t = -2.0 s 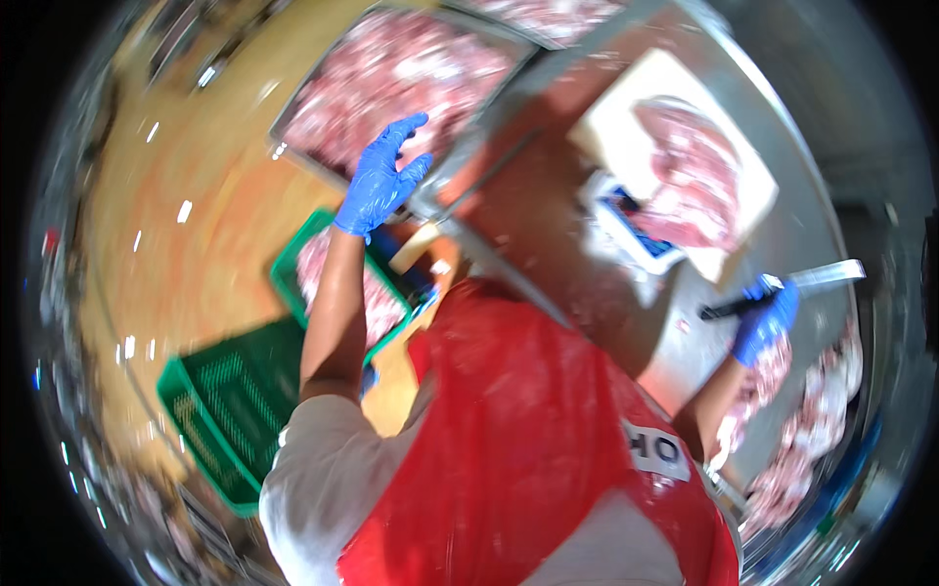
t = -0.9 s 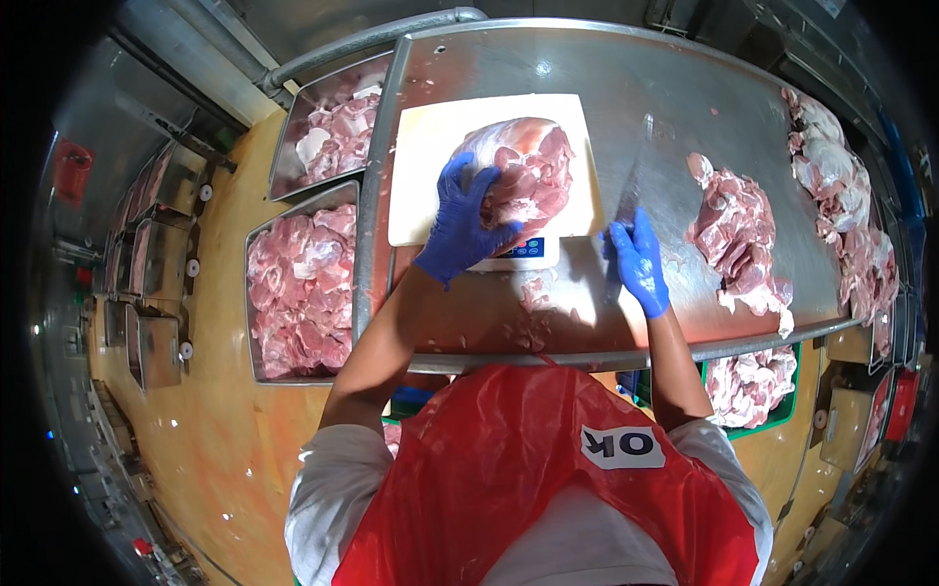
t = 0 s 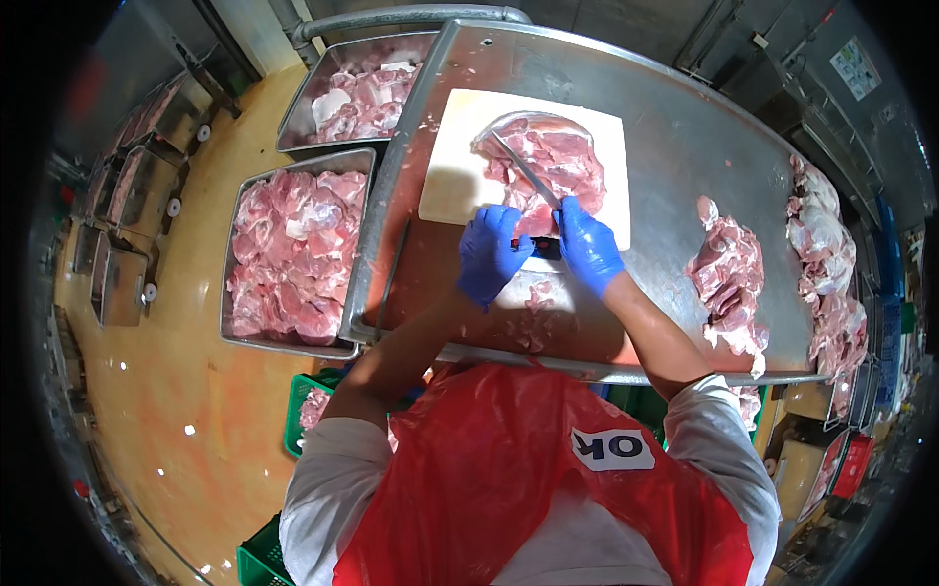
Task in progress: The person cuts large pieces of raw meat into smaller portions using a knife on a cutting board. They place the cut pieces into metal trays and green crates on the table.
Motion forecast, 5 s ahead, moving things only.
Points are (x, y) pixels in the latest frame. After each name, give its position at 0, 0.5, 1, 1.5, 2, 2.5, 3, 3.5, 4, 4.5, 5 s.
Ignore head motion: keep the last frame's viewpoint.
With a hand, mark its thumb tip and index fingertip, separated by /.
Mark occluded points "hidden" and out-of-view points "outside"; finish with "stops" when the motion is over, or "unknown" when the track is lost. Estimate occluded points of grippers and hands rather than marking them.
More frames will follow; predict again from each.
black-handled butcher knife: (538, 185) (520, 197) (592, 227) (576, 241) (517, 215) (619, 283) (629, 272) (625, 256) (592, 154) (538, 210) (557, 155)
large rounded cut of raw meat: (546, 168) (536, 164) (537, 170) (536, 166) (536, 166) (536, 166) (543, 168) (581, 177) (565, 175) (568, 176) (542, 171)
small chunk of raw meat: hidden hidden hidden (523, 255) (497, 257) (358, 123) hidden hidden hidden hidden hidden
left hand: (526, 237)/(520, 214) (522, 238)/(519, 223) (537, 264)/(544, 240) (522, 251)/(521, 244) (492, 275)/(484, 262) (321, 123)/(333, 114) (491, 175)/(506, 126) (559, 185)/(582, 162) (550, 171)/(555, 156) (539, 161)/(548, 145) (517, 129)/(522, 119)
right hand: (561, 225)/(567, 214) (561, 229)/(560, 219) (619, 269)/(619, 250) (617, 271)/(612, 256) (547, 242)/(551, 243) (617, 316)/(616, 323) (620, 296)/(615, 302) (616, 270)/(612, 270) (588, 175)/(582, 164) (539, 226)/(543, 229) (553, 155)/(546, 165)

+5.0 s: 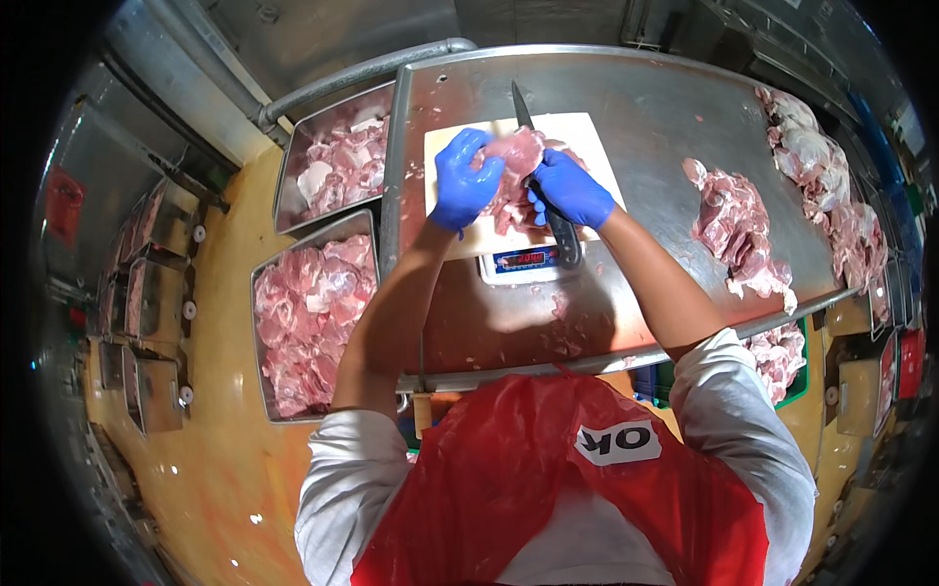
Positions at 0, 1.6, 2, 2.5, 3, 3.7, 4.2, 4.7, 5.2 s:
black-handled butcher knife: (537, 168) (661, 243) (622, 246) (517, 194) (495, 199) (567, 230) (523, 228) (620, 255) (625, 265)
long strip of raw meat: (512, 157) (352, 194) hidden hidden hidden hidden hidden hidden hidden
tiny meat trimming: hidden hidden hidden hidden hidden hidden (480, 246) (512, 237) (518, 256)
left hand: (493, 157)/(494, 146) (314, 180)/(322, 178) (515, 226)/(495, 216) (497, 215)/(492, 216) (489, 229)/(485, 233) (512, 227)/(502, 217) (484, 242)/(484, 235) (515, 236)/(510, 237) (523, 258)/(524, 253)
right hand: (533, 170)/(530, 181) (652, 259)/(650, 270) (619, 268)/(622, 274) (537, 225)/(540, 213) (525, 238)/(529, 222) (596, 266)/(597, 250) (551, 247)/(555, 242) (639, 288)/(644, 280) (637, 297)/(639, 291)

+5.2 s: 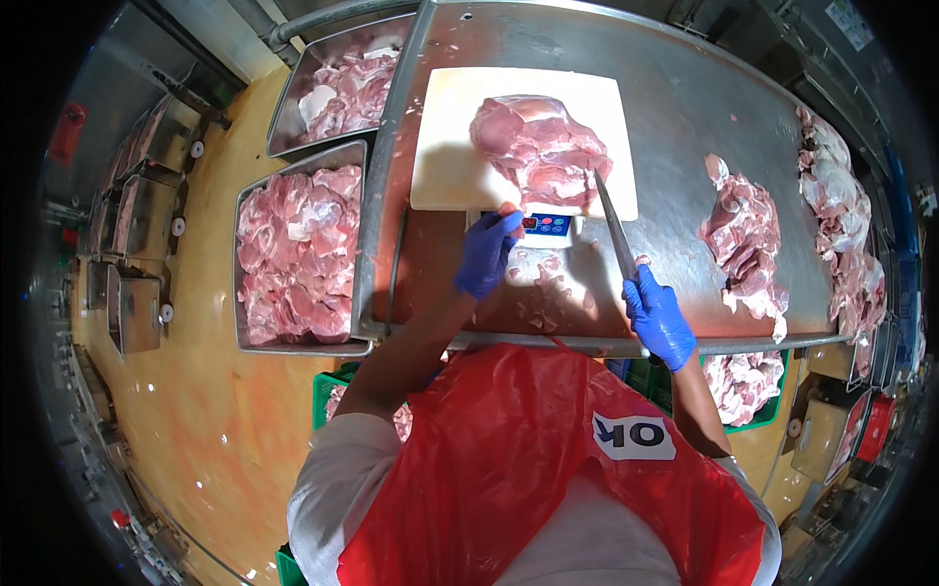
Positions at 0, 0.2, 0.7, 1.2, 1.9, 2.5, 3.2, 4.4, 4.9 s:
black-handled butcher knife: (622, 251) (617, 245) (630, 252) (656, 185) (637, 158) (645, 115) (536, 160) (592, 184) (584, 183)
large rounded cut of raw meat: (541, 149) (541, 149) (541, 149) (539, 151) (561, 149) (559, 141) (565, 142) (575, 143) (574, 133)
left hand: (514, 219)/(516, 214) (511, 222)/(515, 221) (458, 232)/(461, 231) (499, 166)/(500, 89) (529, 164)/(548, 99) (521, 147)/(534, 115) (563, 123)/(583, 91) (553, 201)/(552, 186) (537, 212)/(535, 208)
right hand: (627, 288)/(631, 281) (623, 283)/(627, 278) (634, 288)/(637, 287) (648, 198)/(639, 200) (625, 172)/(615, 168) (633, 127)/(628, 132) (557, 178)/(560, 176) (623, 215)/(625, 204) (608, 196)/(609, 188)

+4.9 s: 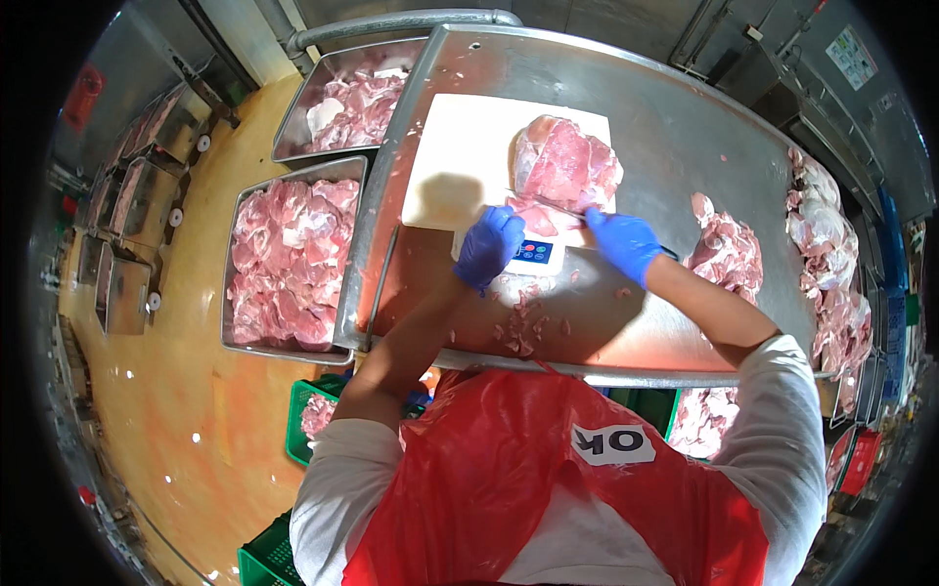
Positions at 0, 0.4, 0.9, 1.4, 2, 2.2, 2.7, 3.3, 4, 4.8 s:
black-handled butcher knife: (569, 212) (581, 219) (649, 253) (694, 263) (641, 171) (611, 149) (611, 179) (637, 202) (521, 232) (611, 296)
large rounded cut of raw meat: (565, 166) (560, 169) (535, 162) (535, 162) (536, 162) (538, 160) (550, 166) (554, 182) (452, 250) hidden
thin slice of raw meat: (533, 217) (520, 227) (352, 78) hidden hidden hidden hidden hidden hidden hidden
left hand: (523, 237)/(521, 233) (506, 251)/(503, 244) (318, 70)/(316, 65) (427, 99)/(426, 83) (480, 132)/(473, 135) (492, 137)/(497, 119) (549, 124)/(533, 108) (539, 139)/(543, 128) (409, 230)/(419, 195) (288, 264)/(293, 256)
right hand: (592, 226)/(593, 219) (617, 237)/(614, 225) (651, 281)/(656, 278) (683, 276)/(675, 286) (639, 168)/(627, 172) (607, 149)/(596, 154) (607, 177)/(593, 179) (633, 205)/(618, 200) (518, 214)/(511, 210) (616, 287)/(596, 282)

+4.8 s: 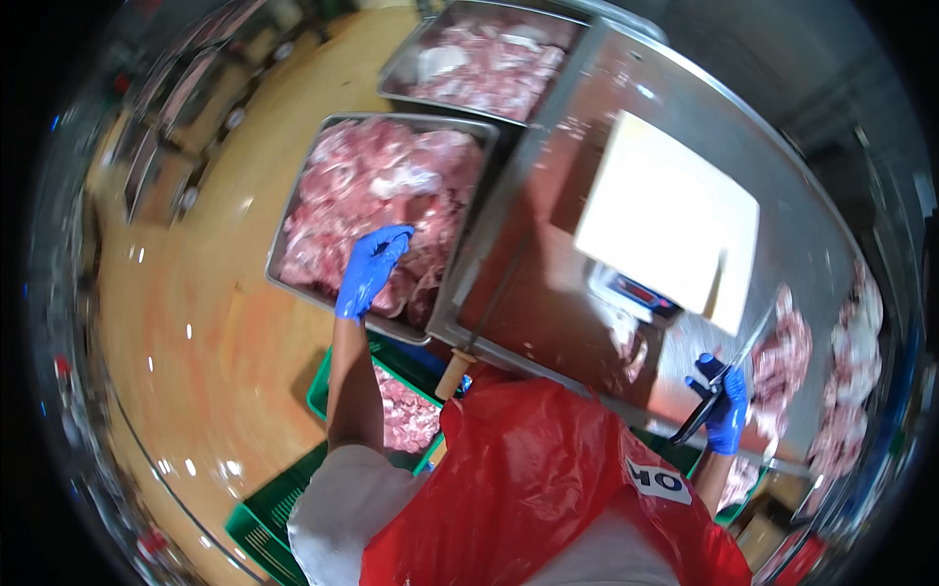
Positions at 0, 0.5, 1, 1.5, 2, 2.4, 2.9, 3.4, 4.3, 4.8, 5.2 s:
black-handled butcher knife: (726, 374) (756, 438) (785, 387) (753, 377) (770, 357) (758, 304) (760, 308) (747, 378) (744, 306) (734, 370) (733, 379)
ragged fatty slab of raw meat: (782, 359) (782, 359) (788, 364) (784, 337) (790, 318) (788, 315) (792, 318) (789, 333) (781, 330) (785, 340) (771, 341)
left hand: (403, 242)/(408, 233) (726, 403)/(740, 390) (763, 395)/(788, 370) (766, 332)/(783, 319) (754, 326)/(758, 317) (750, 315)/(749, 314) (735, 321)/(740, 317) (716, 318)/(717, 305) (734, 326)/(727, 322) (727, 360)/(725, 354) (723, 336)/(717, 329)
right hand: (735, 369)/(716, 356) (753, 438)/(747, 431) (781, 395)/(774, 396) (749, 385)/(743, 383) (767, 385)/(772, 374) (754, 327)/(756, 324) (758, 332)/(761, 328) (745, 405)/(747, 400) (739, 333)/(739, 332) (735, 397)/(736, 393) (737, 394)/(733, 391)

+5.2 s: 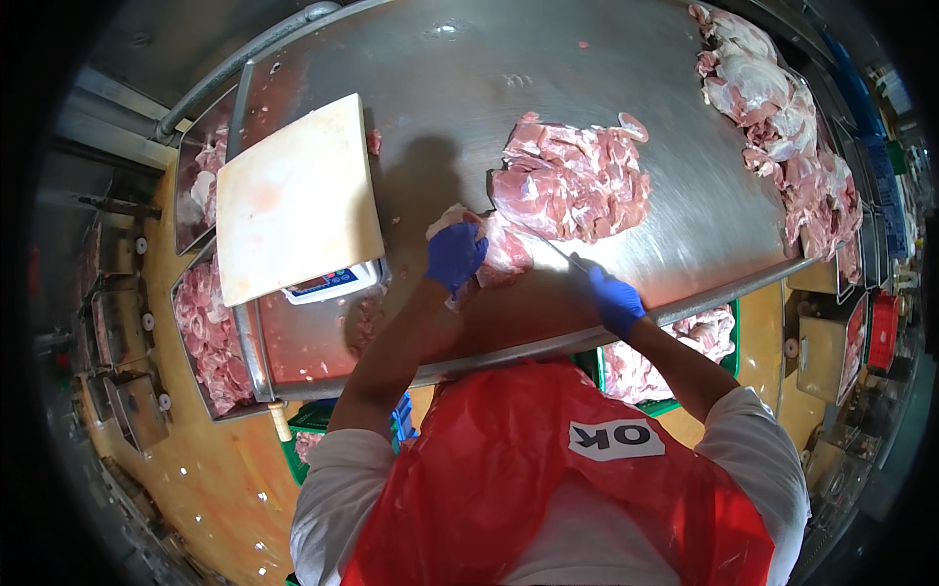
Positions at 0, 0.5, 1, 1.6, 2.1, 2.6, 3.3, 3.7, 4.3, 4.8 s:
black-handled butcher knife: (568, 258) (569, 269) (618, 273) (725, 386) (743, 315) (650, 239) (556, 208) (526, 260) (594, 260) (626, 249)
ragged fatty slab of raw meat: (572, 180) (572, 180) (572, 180) (572, 180) (564, 188) (539, 243) (510, 263) (522, 261) (530, 253) (530, 253)
pale fatty meat trimming: (494, 249) (481, 271) (513, 290) hidden hidden hidden hidden hidden hidden hidden
left hand: (483, 233)/(476, 230) (476, 266)/(474, 262) (524, 263)/(528, 229) (688, 332)/(702, 305) (586, 241)/(603, 221) (499, 251)/(510, 231) (532, 188)/(525, 184) (526, 184)/(523, 178) (431, 282)/(446, 275) (332, 446)/(334, 436)
right hand: (582, 272)/(585, 269) (590, 277)/(592, 282) (616, 300)/(614, 294) (713, 384)/(712, 372) (735, 319)/(731, 313) (644, 256)/(644, 258) (557, 210)/(552, 220) (527, 264)/(526, 268) (590, 271)/(590, 277) (624, 246)/(623, 255)

